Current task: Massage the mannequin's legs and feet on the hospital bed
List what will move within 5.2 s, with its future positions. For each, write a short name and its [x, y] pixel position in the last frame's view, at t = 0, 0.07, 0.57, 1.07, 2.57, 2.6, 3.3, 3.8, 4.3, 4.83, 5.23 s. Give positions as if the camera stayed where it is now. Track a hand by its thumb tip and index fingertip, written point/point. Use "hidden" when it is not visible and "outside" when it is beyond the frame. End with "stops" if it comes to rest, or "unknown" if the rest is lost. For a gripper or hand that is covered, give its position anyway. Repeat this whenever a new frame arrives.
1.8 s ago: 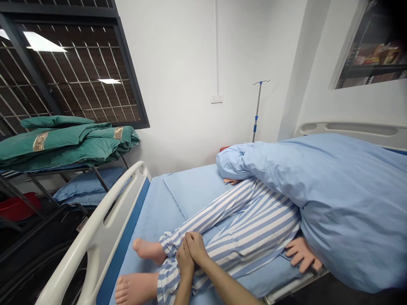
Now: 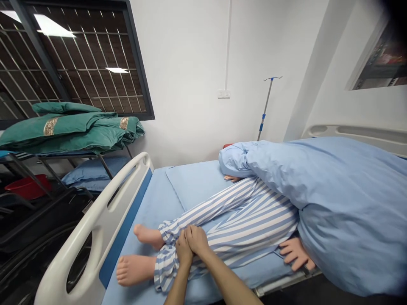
right hand: [188, 229]/[188, 237] [189, 230]/[188, 237] [194, 226]/[191, 236] [187, 227]/[187, 237] [199, 222]/[197, 232] [199, 222]/[197, 232] [202, 220]/[200, 230] [201, 219]/[201, 228] [205, 218]/[206, 226] [207, 220]/[209, 228] [212, 218]/[213, 226]

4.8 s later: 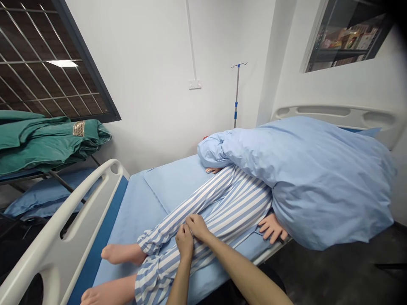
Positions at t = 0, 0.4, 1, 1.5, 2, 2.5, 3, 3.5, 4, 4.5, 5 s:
left hand: [185, 225]/[189, 232] [188, 219]/[192, 224] [188, 220]/[193, 226] [189, 217]/[193, 223] [191, 220]/[195, 226] [197, 215]/[200, 222] [196, 217]/[199, 224] [199, 212]/[202, 220] [199, 213]/[202, 220] [201, 213]/[204, 219] [202, 213]/[206, 220]
right hand: [188, 220]/[191, 227] [192, 216]/[194, 225] [191, 216]/[192, 224] [192, 215]/[193, 224] [193, 217]/[192, 227] [199, 212]/[199, 222] [199, 212]/[199, 222] [202, 211]/[199, 220] [203, 210]/[202, 220] [203, 210]/[202, 220] [205, 207]/[205, 216]

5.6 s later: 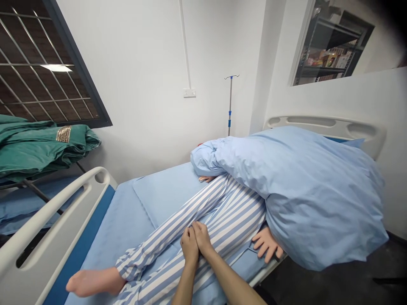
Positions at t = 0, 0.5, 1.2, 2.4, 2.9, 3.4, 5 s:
left hand: [192, 227]/[195, 235] [198, 223]/[201, 231] [204, 226]/[207, 232] [206, 222]/[211, 226] [213, 220]/[217, 225] [217, 213]/[221, 219] [137, 276]/[136, 289]
right hand: [195, 222]/[196, 232] [202, 222]/[200, 233] [205, 221]/[209, 230] [215, 216]/[221, 224] [214, 214]/[220, 222] [220, 209]/[223, 217] [204, 225]/[211, 231]

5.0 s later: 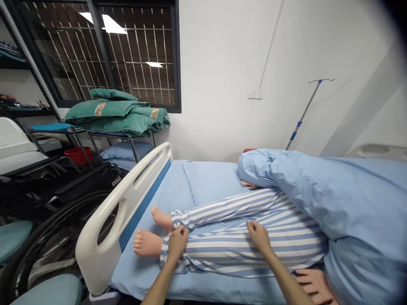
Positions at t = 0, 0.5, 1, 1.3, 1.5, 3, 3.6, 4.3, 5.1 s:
left hand: [186, 229]/[185, 236] [179, 222]/[183, 223] [181, 227]/[184, 226] [181, 227]/[184, 226] [182, 224]/[184, 225] [194, 225]/[197, 230] [195, 220]/[195, 228] [207, 222]/[209, 230] [214, 221]/[217, 228]
right hand: [246, 223]/[251, 232] [184, 224]/[183, 234] [185, 222]/[184, 233] [183, 222]/[182, 233] [186, 223]/[184, 234] [197, 220]/[195, 230] [204, 222]/[207, 232] [212, 221]/[214, 231] [218, 217]/[220, 227]

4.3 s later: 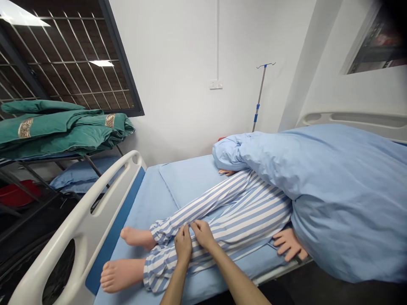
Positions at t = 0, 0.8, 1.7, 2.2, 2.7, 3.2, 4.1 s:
mannequin's right leg in striped pajamas: [193, 209] [193, 209] [193, 209] [193, 209] [193, 209] [193, 209] [200, 205]
left hand: [187, 226]/[191, 233] [195, 222]/[200, 227] [205, 216]/[209, 223] [211, 211]/[213, 220] [216, 212]/[218, 222] [199, 215]/[200, 223] [159, 231]/[161, 221]
right hand: [192, 223]/[196, 233] [198, 217]/[202, 226] [208, 212]/[210, 221] [216, 210]/[217, 219] [224, 203]/[228, 212] [237, 202]/[242, 211] [170, 223]/[169, 217]

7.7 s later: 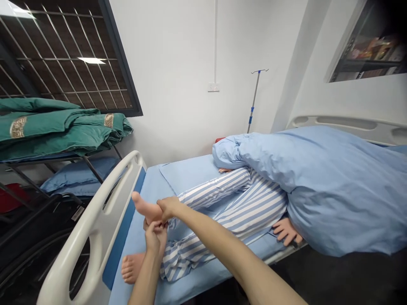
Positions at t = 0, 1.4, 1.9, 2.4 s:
mannequin's right leg in striped pajamas: [195, 197] [193, 198] [199, 206] [197, 202]
right hand: [162, 224]/[159, 209] [160, 221]/[159, 209] [165, 239]/[163, 225] [164, 234]/[162, 220]

